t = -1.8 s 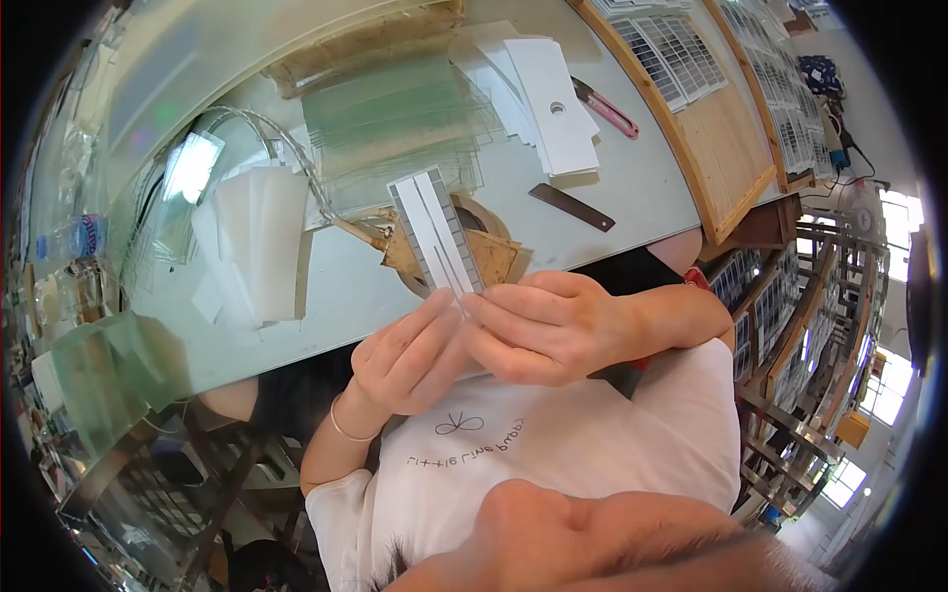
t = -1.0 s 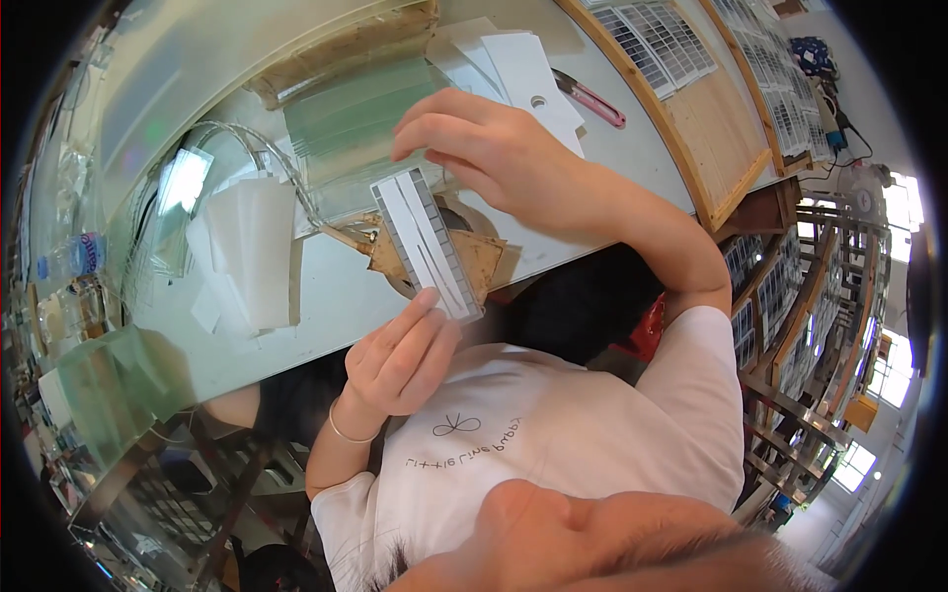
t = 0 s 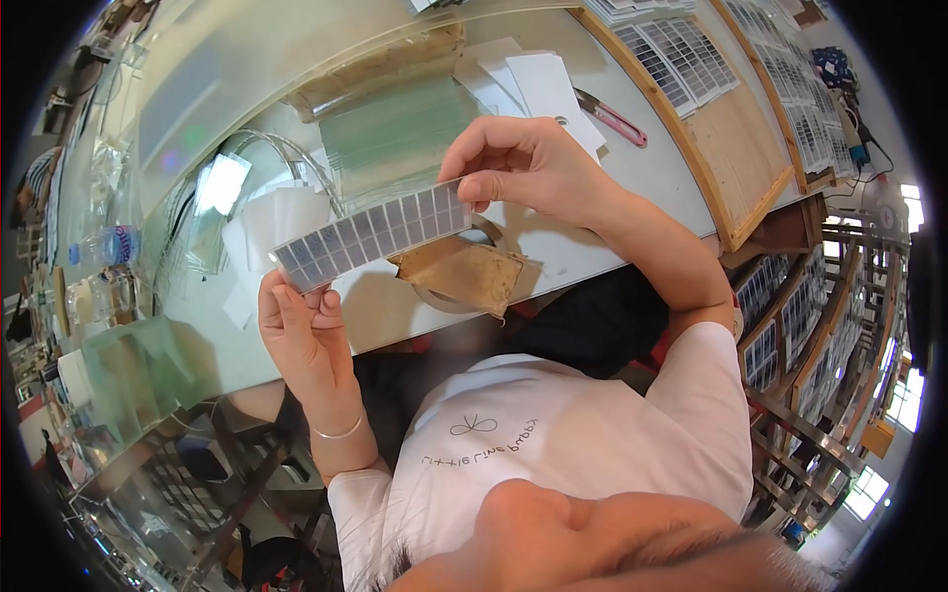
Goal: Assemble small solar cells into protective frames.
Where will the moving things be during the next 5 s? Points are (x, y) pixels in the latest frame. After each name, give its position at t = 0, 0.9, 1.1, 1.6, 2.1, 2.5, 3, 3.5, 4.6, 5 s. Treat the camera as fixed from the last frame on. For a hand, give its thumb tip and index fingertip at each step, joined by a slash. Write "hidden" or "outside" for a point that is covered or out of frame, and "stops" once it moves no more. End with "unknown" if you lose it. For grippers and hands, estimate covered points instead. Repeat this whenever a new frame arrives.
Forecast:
solar cell strip on glass: (373, 234) (380, 230) (382, 228) (381, 232) (380, 233) (379, 233) (404, 266) (457, 273) hidden hidden
white backing sheet with hole: (551, 92) (551, 92) (551, 92) (551, 92) (551, 92) (551, 92) (551, 92) (554, 151) (463, 279) (460, 279)
left hand: (275, 288)/(286, 265) (283, 282)/(295, 261) (281, 280)/(292, 259) (279, 280)/(287, 259) (283, 284)/(285, 261) (286, 288)/(288, 268) (358, 338)/(346, 333) (465, 351)/(480, 345) stops
right hand: (458, 195)/(444, 182) (459, 187)/(448, 179) (462, 188)/(449, 181) (459, 200)/(443, 187) (459, 206)/(442, 187) (459, 208)/(443, 188) (474, 202)/(460, 189) (521, 112)/(505, 95) (457, 222)/(433, 209) (453, 237)/(441, 236)

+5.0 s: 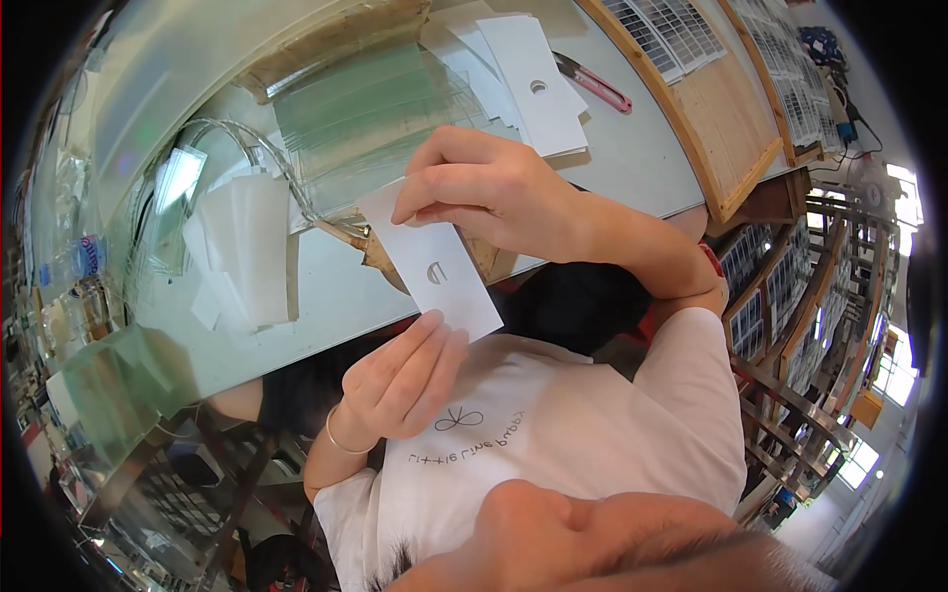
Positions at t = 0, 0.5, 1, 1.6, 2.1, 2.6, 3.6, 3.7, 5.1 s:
solar cell strip on glass: hidden hidden (373, 260) (369, 229) (370, 231) (423, 261) (449, 266) (449, 267) (527, 266)
white backing sheet with hole: (432, 265) (431, 261) (360, 262) (356, 234) (355, 238) (418, 261) (448, 266) (448, 267) (524, 265)
left hand: (447, 341)/(454, 337) (443, 336)/(453, 336) (312, 345)/(305, 315) (296, 289)/(297, 274) (295, 293)/(298, 279) (360, 303)/(328, 268) (391, 310)/(401, 302) (392, 310)/(401, 301) (419, 320)/(386, 282)
right hand: (423, 217)/(409, 217) (428, 212)/(411, 212) (453, 202)/(429, 194) (446, 199)/(441, 146) (451, 189)/(455, 172) (490, 232)/(476, 203) (517, 240)/(505, 234) (518, 239)/(506, 234) (576, 228)/(556, 198)

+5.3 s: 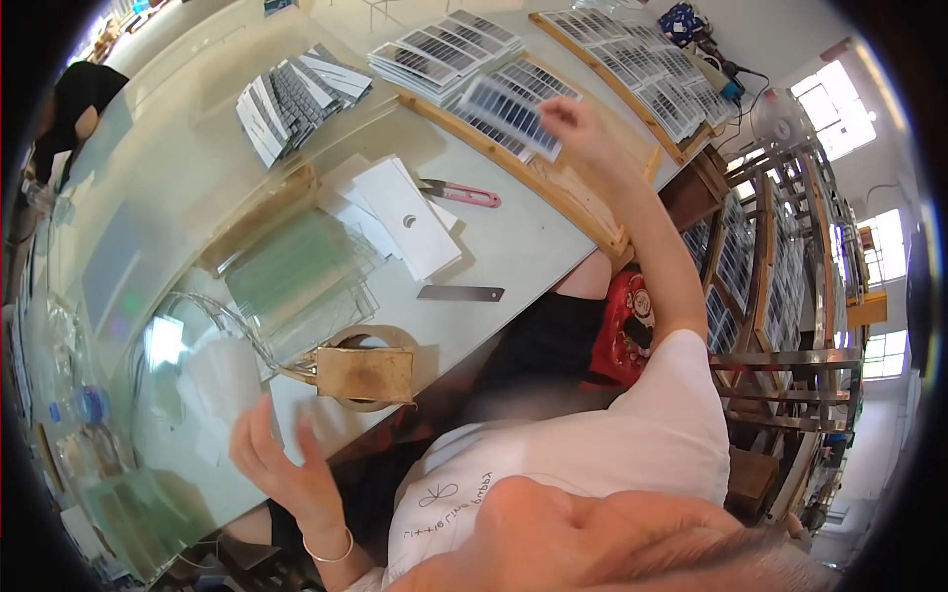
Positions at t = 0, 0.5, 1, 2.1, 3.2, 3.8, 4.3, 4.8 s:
solar cell strip on glass: (511, 115) (490, 124) (440, 117) stops
white backing sheet with hole: (511, 115) (490, 124) hidden hidden hidden hidden hidden hidden
pink utility knife: (461, 192) (461, 192) (461, 192) (428, 165) (339, 155) stops
clear glass plate: hidden hidden hidden hidden (293, 303) (355, 379) (365, 397) (365, 397)
translucent film sheet: hidden hidden (227, 383) (227, 383) (228, 374) (269, 425) (255, 423) (276, 395)
left hand: (298, 424)/(266, 403) (272, 425)/(254, 407) (267, 428)/(253, 419) (265, 417)/(250, 412) (259, 401)/(233, 381) (224, 417)/(214, 404) (230, 407)/(210, 393) (325, 420)/(292, 410)
right hand: (536, 127)/(531, 120) (525, 112)/(525, 107) (528, 186)/(537, 177) (417, 164)/(431, 160) (299, 282)/(271, 272) (346, 351)/(289, 329) (269, 412)/(243, 398) (294, 416)/(286, 385)

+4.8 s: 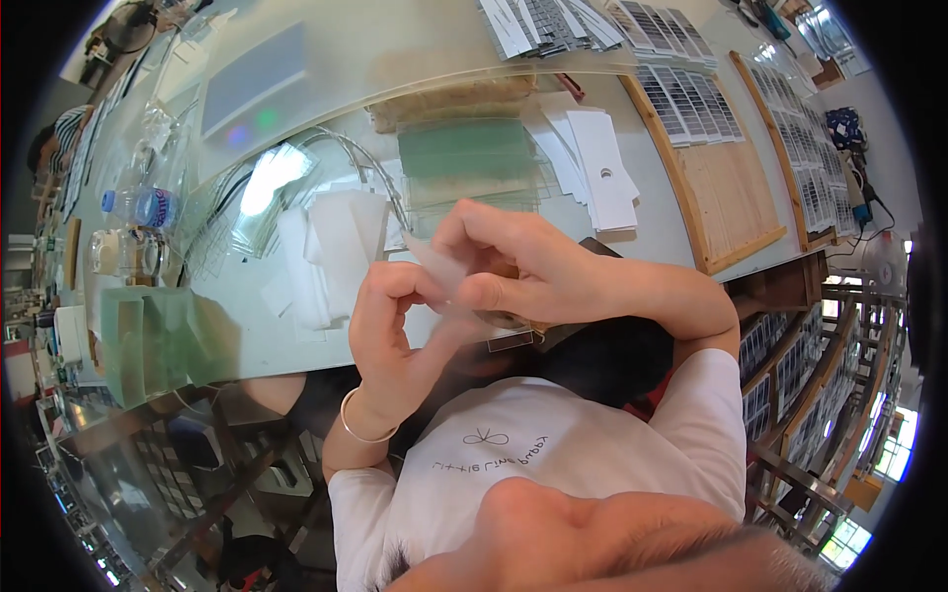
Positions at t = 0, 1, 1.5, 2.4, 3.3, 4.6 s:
translucent film sheet: (438, 268) (374, 271) (495, 238) (466, 298) (507, 295) (499, 277)
left hand: (462, 316)/(436, 290) (348, 286)/(345, 278) (327, 265)/(308, 256) (470, 313)/(446, 293) (521, 363)/(535, 354) (509, 353)/(512, 346)
right hand: (451, 297)/(450, 263) (461, 290)/(436, 217) (471, 229)/(480, 203) (477, 333)/(471, 289) (497, 256)/(493, 234) (503, 212)/(503, 195)

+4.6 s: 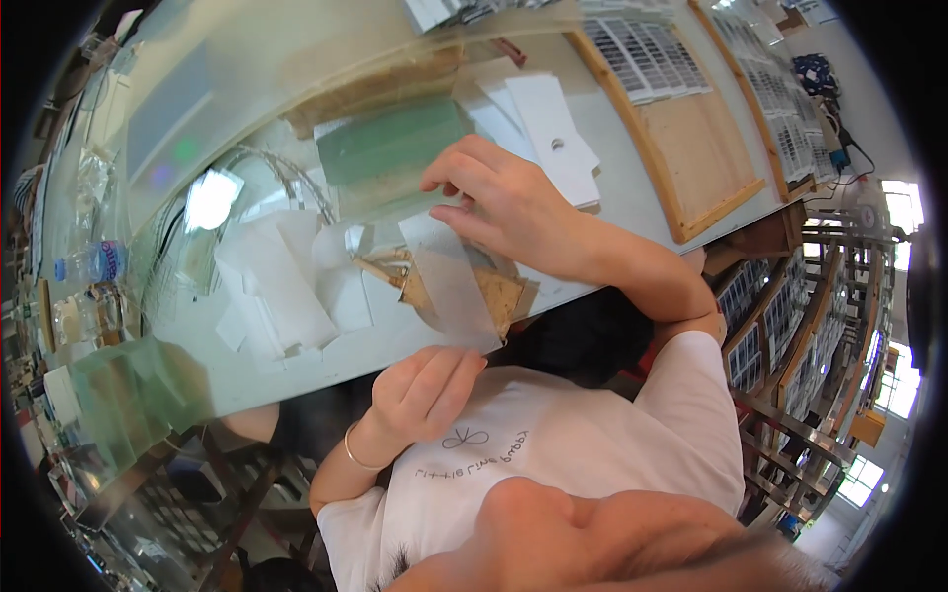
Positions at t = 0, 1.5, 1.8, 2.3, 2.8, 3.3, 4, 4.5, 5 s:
solar cell strip: hidden outside outside (472, 322) (459, 295) (455, 282) (452, 281) (457, 290) (450, 285)
left hand: (474, 359)/(474, 355) (459, 364)/(464, 360) (462, 364)/(470, 361) (457, 386)/(475, 389) (468, 361)/(477, 361) (457, 358)/(475, 351) stops
right hand: (443, 208)/(441, 190) outside outside (416, 263)/(393, 240) (409, 235)/(394, 216) (438, 224)/(426, 204) (449, 228)/(444, 210) (450, 288)/(446, 271) (460, 297)/(462, 285)

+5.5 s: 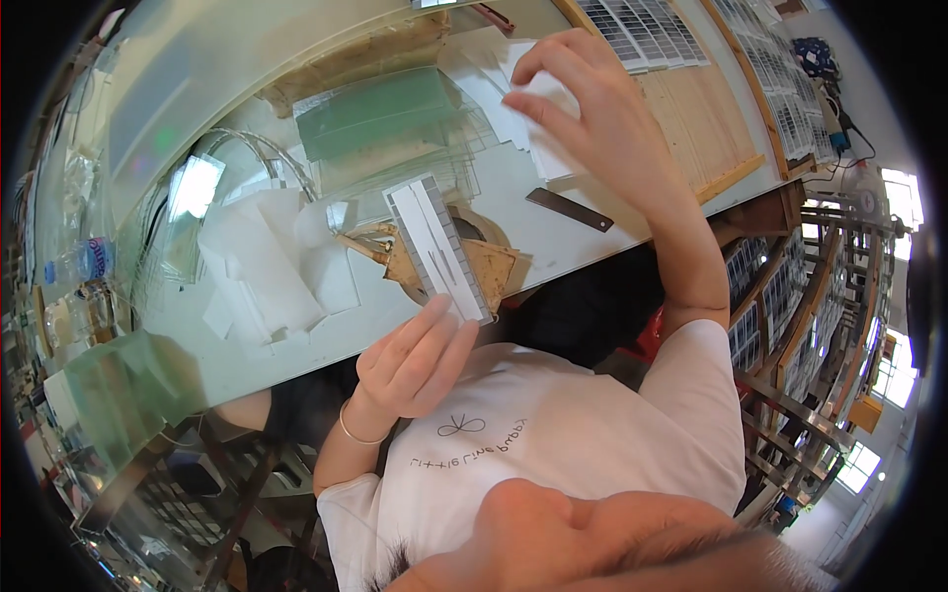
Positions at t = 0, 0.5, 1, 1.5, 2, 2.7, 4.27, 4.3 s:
clear glass plate: (438, 252) (440, 252) (437, 251) (433, 253) (440, 256) hidden (401, 242) (403, 241)
solar cell strip: (437, 252) (440, 249) (438, 249) (435, 250) (439, 254) hidden (401, 242) (403, 241)
white backing sheet with hole: (545, 118) (545, 118) (545, 118) (547, 118) (598, 150) (442, 270) (403, 243) (404, 242)
left hand: (450, 330)/(467, 324) (450, 329)/(469, 324) (448, 329)/(466, 328) (444, 330)/(466, 329) (434, 355)/(420, 370) (445, 333)/(451, 333) (319, 299)/(316, 280) (319, 298)/(316, 280)
right hand: (516, 104)/(525, 80) (529, 78)/(532, 42) (541, 87)/(533, 65) (541, 86)/(533, 66) (624, 98)/(642, 60) (432, 216)/(422, 215) (467, 205)/(454, 179) (467, 204)/(454, 181)

